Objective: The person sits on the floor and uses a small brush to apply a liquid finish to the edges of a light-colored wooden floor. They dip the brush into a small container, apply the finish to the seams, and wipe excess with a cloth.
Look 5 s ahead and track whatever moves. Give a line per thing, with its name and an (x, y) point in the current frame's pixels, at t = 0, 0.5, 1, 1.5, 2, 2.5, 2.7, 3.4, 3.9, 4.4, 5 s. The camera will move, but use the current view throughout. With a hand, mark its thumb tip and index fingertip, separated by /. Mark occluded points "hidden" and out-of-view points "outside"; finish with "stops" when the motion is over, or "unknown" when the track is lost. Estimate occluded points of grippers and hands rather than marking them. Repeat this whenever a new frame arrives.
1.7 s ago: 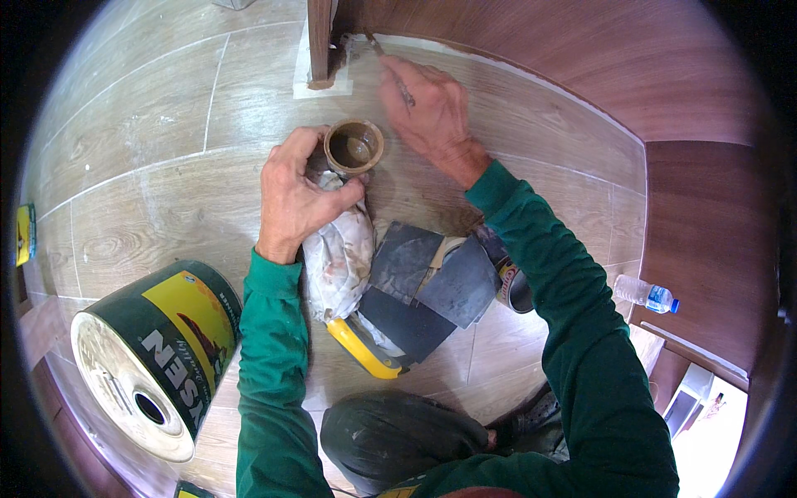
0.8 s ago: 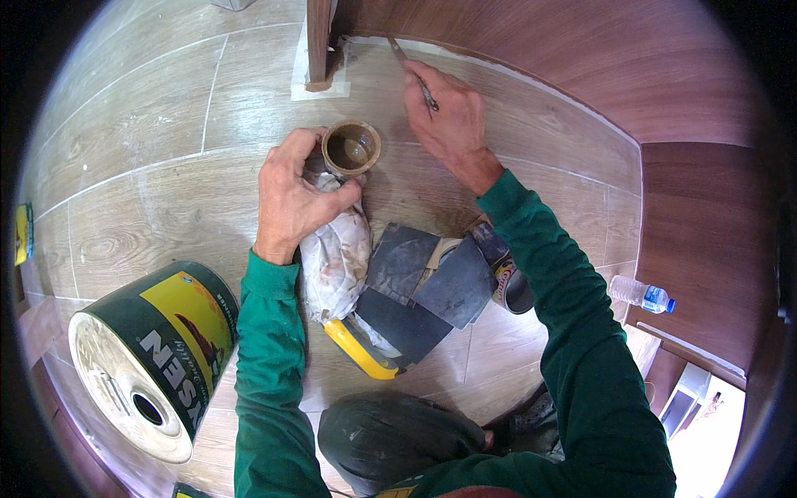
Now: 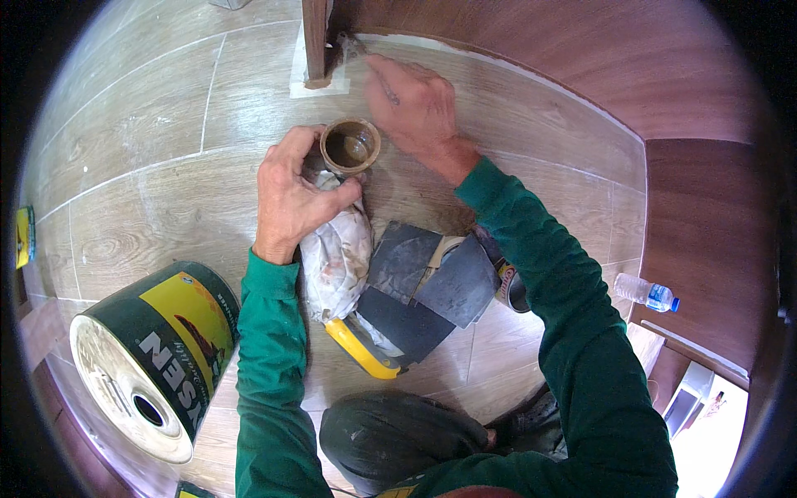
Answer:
small thin paintbrush: (375, 70) (366, 70) (365, 68) (381, 68) (398, 70) (418, 71) (425, 72) (459, 78) (482, 86) (495, 86) (487, 85)
right hand: (371, 78)/(368, 58) (362, 78)/(360, 60) (361, 77)/(360, 57) (377, 77)/(378, 60) (392, 78)/(393, 59) (413, 78)/(414, 61) (421, 79)/(421, 62) (454, 86)/(455, 67) (479, 88)/(479, 74) (494, 92)/(494, 77) (485, 92)/(485, 78)

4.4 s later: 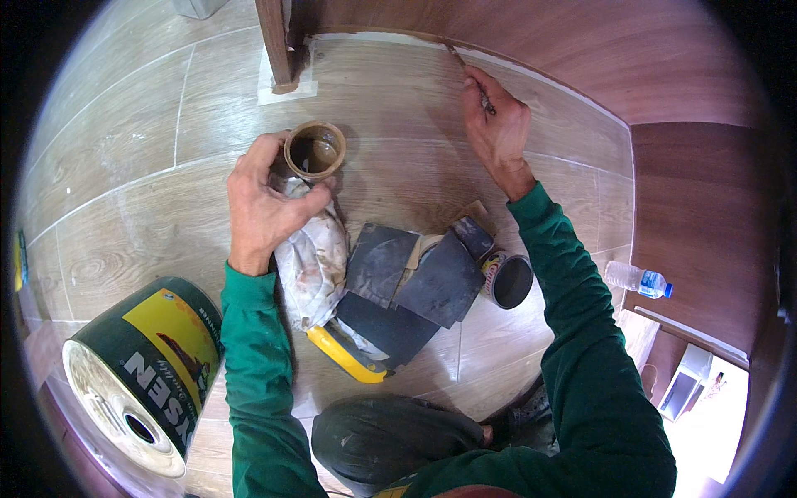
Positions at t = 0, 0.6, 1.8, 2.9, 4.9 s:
small thin paintbrush: (470, 77) (461, 77) (491, 83) (499, 86) (625, 314)
small brown jar of finish: (313, 153) (313, 154) (310, 153) (309, 153) (328, 133)
left hand: (324, 181)/(300, 143) (319, 181)/(299, 143) (322, 180)/(300, 142) (319, 181)/(298, 140) (332, 164)/(309, 127)
right hand: (469, 83)/(468, 68) (460, 84)/(459, 70) (491, 90)/(491, 78) (500, 93)/(501, 79) (625, 337)/(621, 318)

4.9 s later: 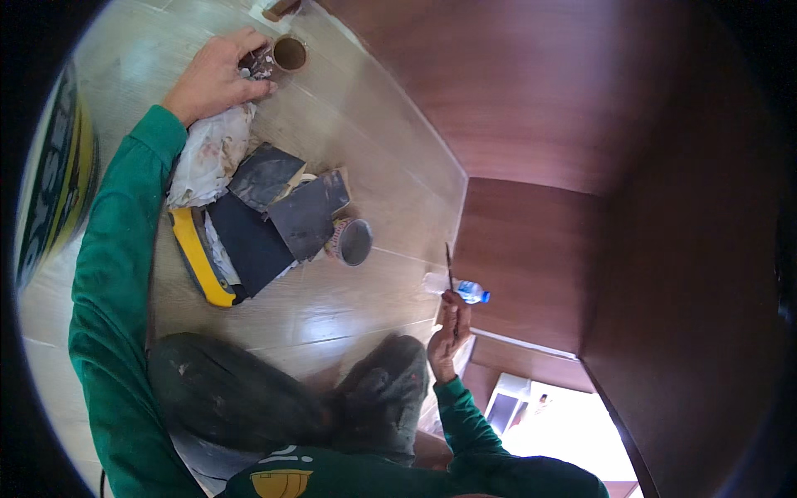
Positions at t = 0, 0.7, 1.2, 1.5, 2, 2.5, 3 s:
small thin paintbrush: (452, 286) (469, 321) (473, 349) (471, 380) (449, 368) (433, 359) (430, 361)
small brown jar of finish: (276, 59) (297, 43) (291, 286) (275, 295) (275, 293) (359, 256) (364, 260)
left hand: (263, 83)/(266, 47) (291, 70)/(277, 35) (312, 303)/(285, 275) (286, 314)/(272, 288) (275, 311)/(270, 278) (359, 277)/(350, 250) (362, 272)/(357, 237)
right hand: (455, 303)/(448, 292) (470, 343)/(464, 328) (450, 370)/(466, 361) (456, 382)/(470, 377) (431, 373)/(445, 367) (415, 368)/(429, 363) (414, 369)/(427, 365)

